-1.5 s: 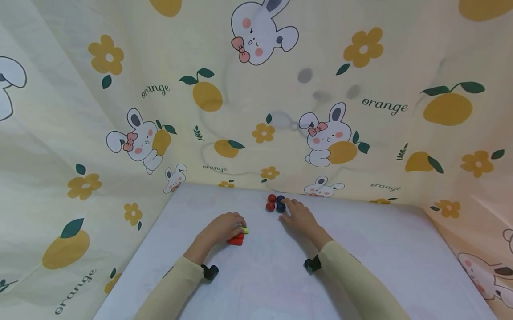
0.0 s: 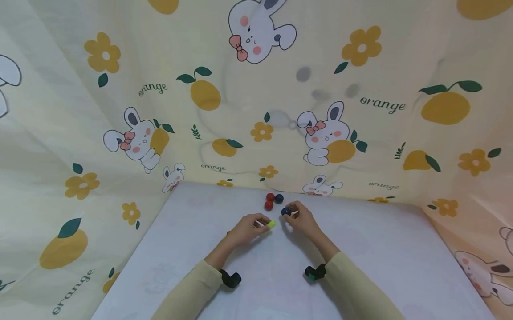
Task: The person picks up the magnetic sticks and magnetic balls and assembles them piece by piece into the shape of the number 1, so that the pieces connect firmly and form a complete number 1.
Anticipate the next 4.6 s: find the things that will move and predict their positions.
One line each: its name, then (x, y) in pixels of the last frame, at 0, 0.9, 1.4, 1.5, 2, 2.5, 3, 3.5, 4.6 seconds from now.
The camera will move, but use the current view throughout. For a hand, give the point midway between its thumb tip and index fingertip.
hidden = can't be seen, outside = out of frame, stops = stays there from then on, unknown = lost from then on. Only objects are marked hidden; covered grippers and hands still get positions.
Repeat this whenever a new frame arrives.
yellow-green magnetic stick: (269, 226) (285, 229) stops
left hand: (275, 225) (289, 228) (290, 229) (290, 229) (291, 228) (289, 226) (283, 222) (276, 210) (274, 206)

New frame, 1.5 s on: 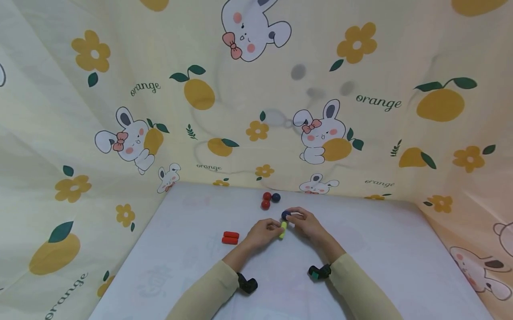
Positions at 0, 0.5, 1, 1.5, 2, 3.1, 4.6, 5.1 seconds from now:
red magnetic ball: (265, 204) (265, 204) (265, 204) (265, 204) (265, 204) (266, 204) (274, 223) (277, 234)
left hand: (287, 228) (288, 228) (286, 225) (280, 221) (273, 209) (271, 205) (280, 223) (281, 234)

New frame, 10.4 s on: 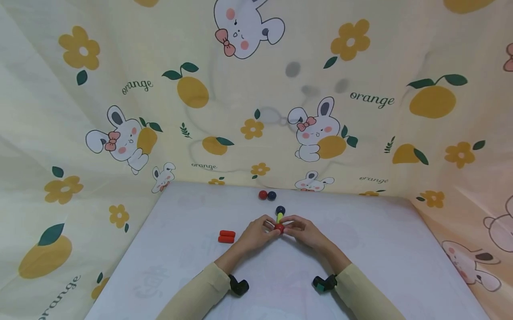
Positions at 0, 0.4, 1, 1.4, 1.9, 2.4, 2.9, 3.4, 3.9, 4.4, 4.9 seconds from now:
left hand: (282, 228) (282, 228) (282, 228) (280, 229) (270, 231) (257, 228) (243, 225) (238, 229) stops

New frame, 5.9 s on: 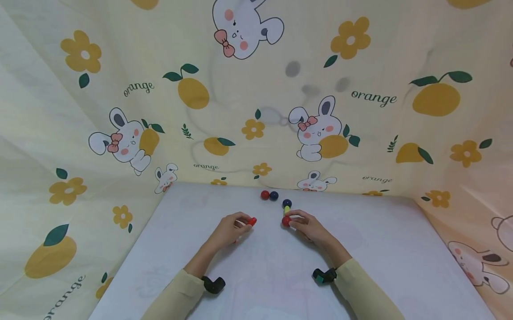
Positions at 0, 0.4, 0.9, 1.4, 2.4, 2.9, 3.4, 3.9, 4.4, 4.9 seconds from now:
red magnetic stick: (250, 223) (259, 226) (271, 233) (281, 236) (286, 235) stops
left hand: (256, 224) (266, 226) (277, 232) (286, 235) (290, 234) (290, 233) (290, 232) (290, 232) (287, 227) (274, 211)

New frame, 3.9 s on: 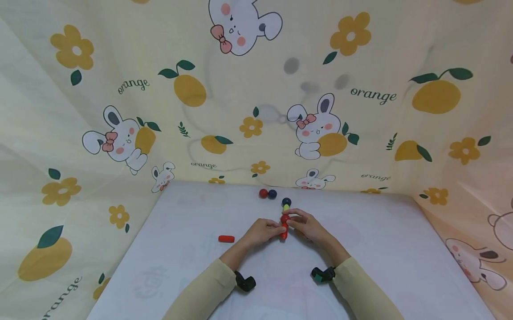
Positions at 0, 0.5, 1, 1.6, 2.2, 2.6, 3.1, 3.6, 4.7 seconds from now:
red magnetic ball: (263, 193) (263, 193) (263, 193) (263, 193) (263, 193) (263, 194) (261, 195) (262, 197) (269, 213)
left hand: (289, 230) (285, 226) (272, 209) (265, 197) (268, 194) (268, 195) (266, 197) (266, 197) (274, 213)

